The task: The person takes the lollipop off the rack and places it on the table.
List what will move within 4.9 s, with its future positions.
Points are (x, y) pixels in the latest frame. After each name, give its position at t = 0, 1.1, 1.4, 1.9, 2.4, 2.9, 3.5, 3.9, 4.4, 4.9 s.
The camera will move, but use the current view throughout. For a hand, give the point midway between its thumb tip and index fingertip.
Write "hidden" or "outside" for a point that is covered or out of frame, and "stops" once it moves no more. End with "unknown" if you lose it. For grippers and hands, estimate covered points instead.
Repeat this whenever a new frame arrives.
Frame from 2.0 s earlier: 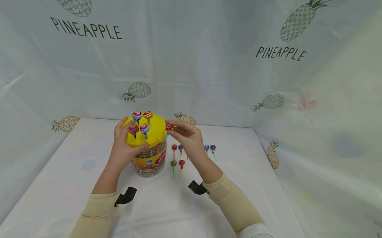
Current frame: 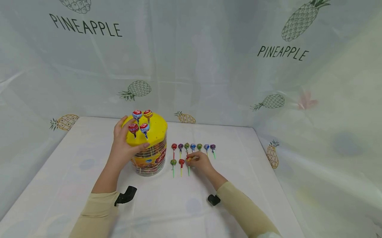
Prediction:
yellow lollipop: (148, 116) (148, 116) (148, 116) (148, 116) (148, 116) (148, 116) (148, 116) (148, 116) (150, 120) (168, 119)
right hand: (188, 162) (187, 163) (187, 163) (187, 163) (189, 158) (185, 135) (169, 123) (154, 118) (149, 118) (168, 118)

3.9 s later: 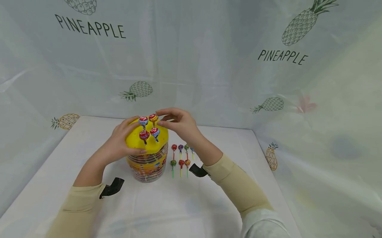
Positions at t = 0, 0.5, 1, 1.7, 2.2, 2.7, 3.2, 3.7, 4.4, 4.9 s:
yellow lollipop: (153, 120) (153, 120) (171, 119) (189, 138) (194, 150) (196, 159) (194, 163) stops
right hand: (156, 118) (151, 118) (169, 118) (188, 137) (193, 148) (196, 158) (194, 163) (193, 164) (194, 164) (194, 161)

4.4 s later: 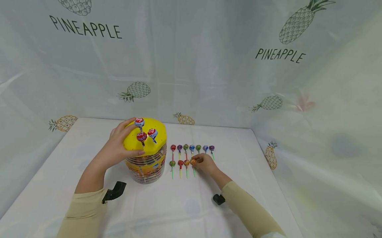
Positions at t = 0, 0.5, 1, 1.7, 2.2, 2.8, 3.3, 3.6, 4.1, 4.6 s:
blue lollipop with yellow stick: (153, 135) (153, 135) (153, 135) (153, 135) (153, 135) (159, 135) (161, 131) (172, 133) (191, 142) (204, 151)
right hand: (193, 164) (193, 161) (191, 164) (191, 147) (176, 137) (158, 135) (160, 131) (171, 133) (191, 142) (204, 151)

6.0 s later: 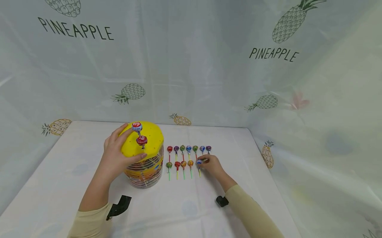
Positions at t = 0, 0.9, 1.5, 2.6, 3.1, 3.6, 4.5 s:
lollipop tub with yellow lid: (143, 157) (143, 157) (141, 158) (134, 160) stops
dark red lollipop: (141, 141) (141, 141) (141, 141) (141, 141) (141, 141) (141, 139) (172, 142)
left hand: (137, 142) (137, 142) (136, 141) (127, 143) stops
right hand: (198, 165) (197, 165) (191, 146) (153, 138) (147, 138) (140, 139) (173, 142)

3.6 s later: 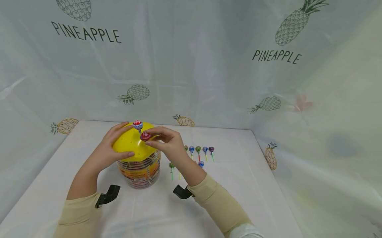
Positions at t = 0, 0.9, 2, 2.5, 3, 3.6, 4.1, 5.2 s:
dark red lollipop: (146, 138) (176, 141) (204, 154) (210, 158) (210, 162) stops
right hand: (145, 138) (176, 141) (205, 154) (211, 158) (212, 162) (209, 165) (209, 164) (189, 140)

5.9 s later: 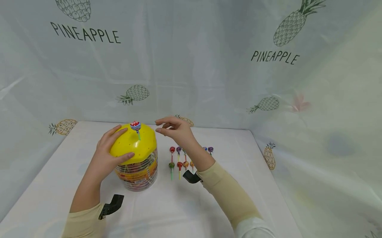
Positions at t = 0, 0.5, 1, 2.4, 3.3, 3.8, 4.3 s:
blue lollipop with green stick: (136, 128) (136, 127) (136, 127) (181, 127) (205, 143) (213, 152) (217, 160)
right hand: (155, 126) (137, 124) (132, 125) (181, 122) (205, 141) (213, 150) (217, 159)

